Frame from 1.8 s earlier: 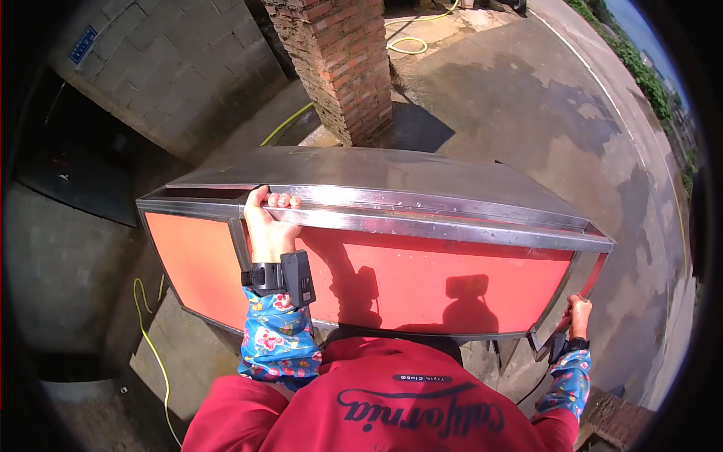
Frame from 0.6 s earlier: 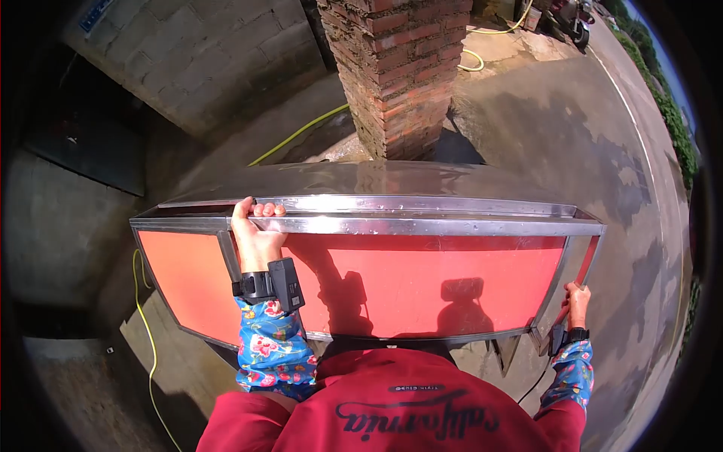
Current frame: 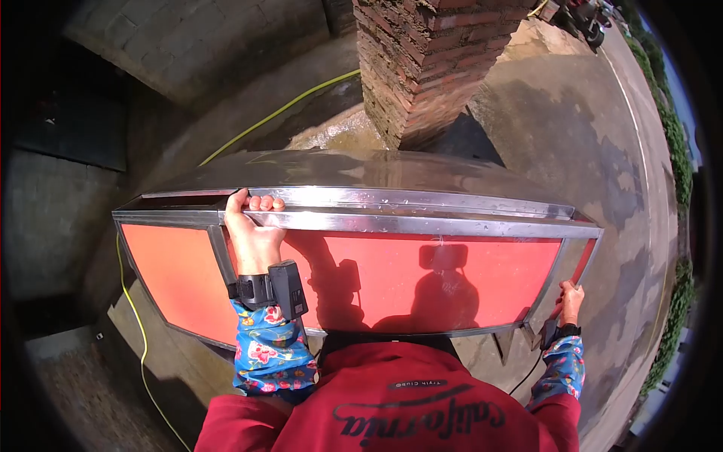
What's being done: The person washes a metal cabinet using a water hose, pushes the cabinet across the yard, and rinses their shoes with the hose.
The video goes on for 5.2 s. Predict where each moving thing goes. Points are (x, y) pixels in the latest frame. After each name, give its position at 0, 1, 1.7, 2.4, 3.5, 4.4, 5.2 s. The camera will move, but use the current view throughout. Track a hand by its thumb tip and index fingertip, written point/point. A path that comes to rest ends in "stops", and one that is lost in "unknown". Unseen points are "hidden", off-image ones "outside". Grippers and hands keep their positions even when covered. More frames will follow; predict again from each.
metal cabinet with red panels: (361, 258) (398, 214) (423, 230) (413, 225) (404, 211) (408, 204) (424, 197)
left hand: (243, 189)/(245, 205) (318, 107)/(317, 117) (318, 97)/(322, 105) (307, 89)/(311, 94) (302, 89)/(314, 100) (296, 105)/(296, 117) (308, 106)/(308, 122)
right hand: (565, 282)/(567, 286) (569, 269)/(571, 274) (562, 259)/(566, 262) (552, 298)/(557, 295) (555, 305)/(558, 309) (568, 283)/(570, 289) (586, 251)/(587, 257)

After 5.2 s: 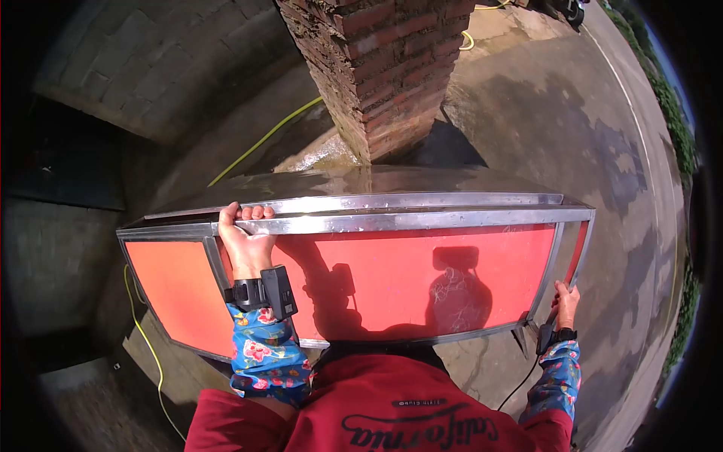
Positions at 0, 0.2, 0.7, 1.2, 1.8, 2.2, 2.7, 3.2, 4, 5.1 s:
metal cabinet with red panels: (359, 266) (358, 262) (351, 256) (349, 248) (344, 251) (362, 251) (385, 241) (376, 251) (356, 407) (356, 407)
left hand: (236, 201)/(238, 216) (239, 198)/(242, 214) (235, 188)/(239, 204) (233, 177)/(240, 189) (230, 179)/(236, 193) (246, 176)/(248, 191) (269, 161)/(272, 174) (256, 173)/(269, 178) (210, 420)/(204, 408) outside
right hand: (560, 282)/(561, 287) (558, 276)/(559, 281) (555, 267)/(557, 273) (554, 259)/(556, 266) (556, 259)/(558, 266) (565, 258)/(567, 265) (573, 247)/(575, 254) (570, 253)/(575, 252) (501, 404)/(502, 401) outside

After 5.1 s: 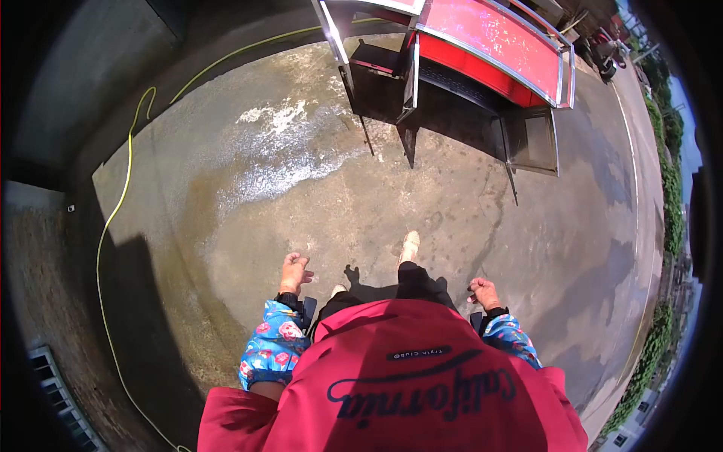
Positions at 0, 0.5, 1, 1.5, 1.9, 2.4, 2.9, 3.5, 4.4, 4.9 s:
left hand: (305, 259)/(299, 255) (242, 339)/(235, 340) (152, 269)/(116, 248) unknown
right hand: (471, 286)/(469, 285) (439, 302)/(439, 302) (609, 284)/(611, 270) unknown

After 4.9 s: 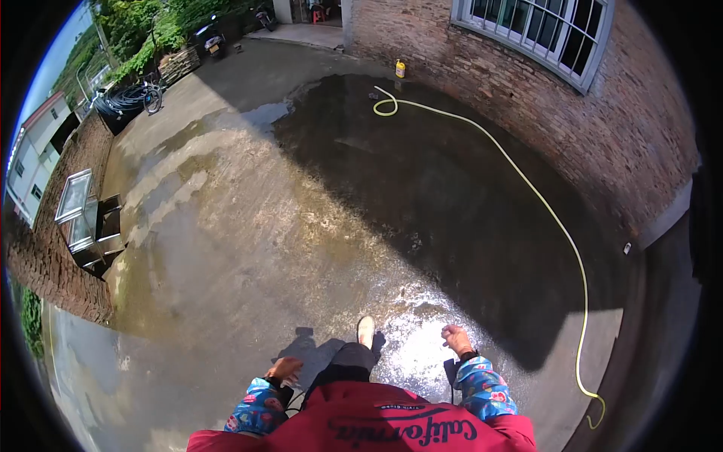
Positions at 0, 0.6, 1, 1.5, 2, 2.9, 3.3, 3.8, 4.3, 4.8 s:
yellow water hose: (531, 186) (531, 186) (531, 186) (531, 186) (531, 186) (531, 186) (531, 186) (383, 82) (386, 40) (381, 17)
left hand: (303, 364)/(301, 363) (342, 191)/(341, 194) (336, 137)/(334, 144) (332, 97)/(330, 102) unknown
right hand: (444, 333)/(442, 332) (458, 231)/(458, 233) (451, 145)/(451, 148) (396, 82)/(396, 84) unknown

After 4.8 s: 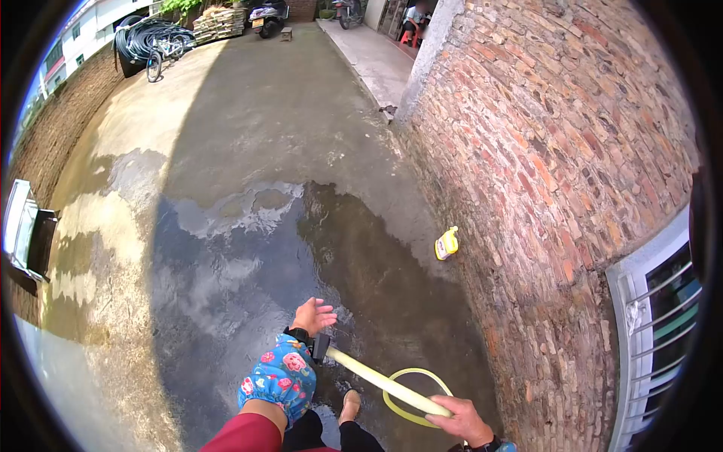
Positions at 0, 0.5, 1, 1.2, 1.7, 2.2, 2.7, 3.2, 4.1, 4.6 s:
yellow water hose: (412, 398) (398, 398) (402, 382) (395, 347) (377, 333) (338, 255) (278, 189) (236, 183) (213, 215) (225, 161)
left hand: (316, 301)/(321, 303) (312, 326)/(319, 329) (307, 287)/(311, 289) (301, 265)/(304, 268) (318, 253)/(318, 255) (319, 187)/(320, 189) (263, 143)/(269, 152) (204, 156)/(212, 165) (204, 162)/(200, 172) (227, 152)/(230, 156)
right hand: (432, 416)/(434, 401) (411, 443)/(418, 423) (422, 441)/(430, 424) (427, 417)/(435, 408) (376, 398)/(380, 393) (308, 272)/(313, 277) (234, 187)/(236, 194) (261, 145)/(254, 149) (177, 173)/(177, 177) (188, 129)/(188, 133)

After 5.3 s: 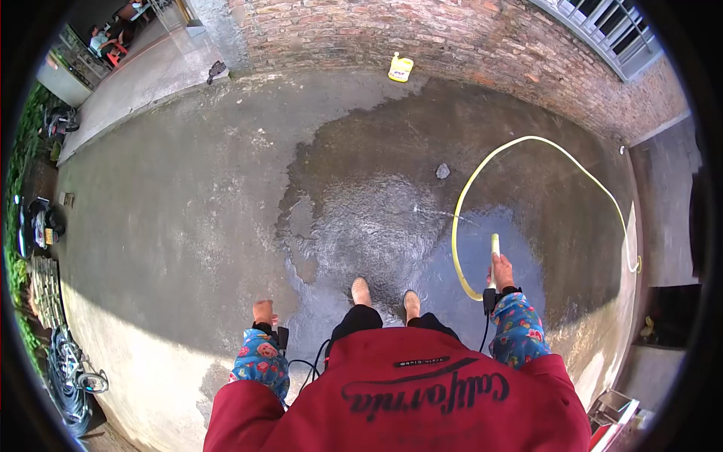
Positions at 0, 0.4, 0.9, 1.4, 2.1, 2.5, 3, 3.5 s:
yellow water hose: (461, 203) (487, 189) (494, 221) (427, 238) (393, 278) (388, 276) (400, 279) (400, 279)
left hand: (271, 299)/(271, 300) (298, 337)/(299, 337) (299, 370)/(301, 370) (260, 379)/(262, 377) (273, 392)/(274, 395) (273, 386)/(274, 389) (275, 379)/(275, 381) (251, 363)/(253, 363)
right hand: (492, 253)/(489, 256) (446, 283)/(446, 282) (429, 307)/(430, 303) (379, 303)/(382, 297) (354, 318)/(355, 317) (348, 316)/(348, 315) (357, 321)/(358, 319) (409, 360)/(408, 360)

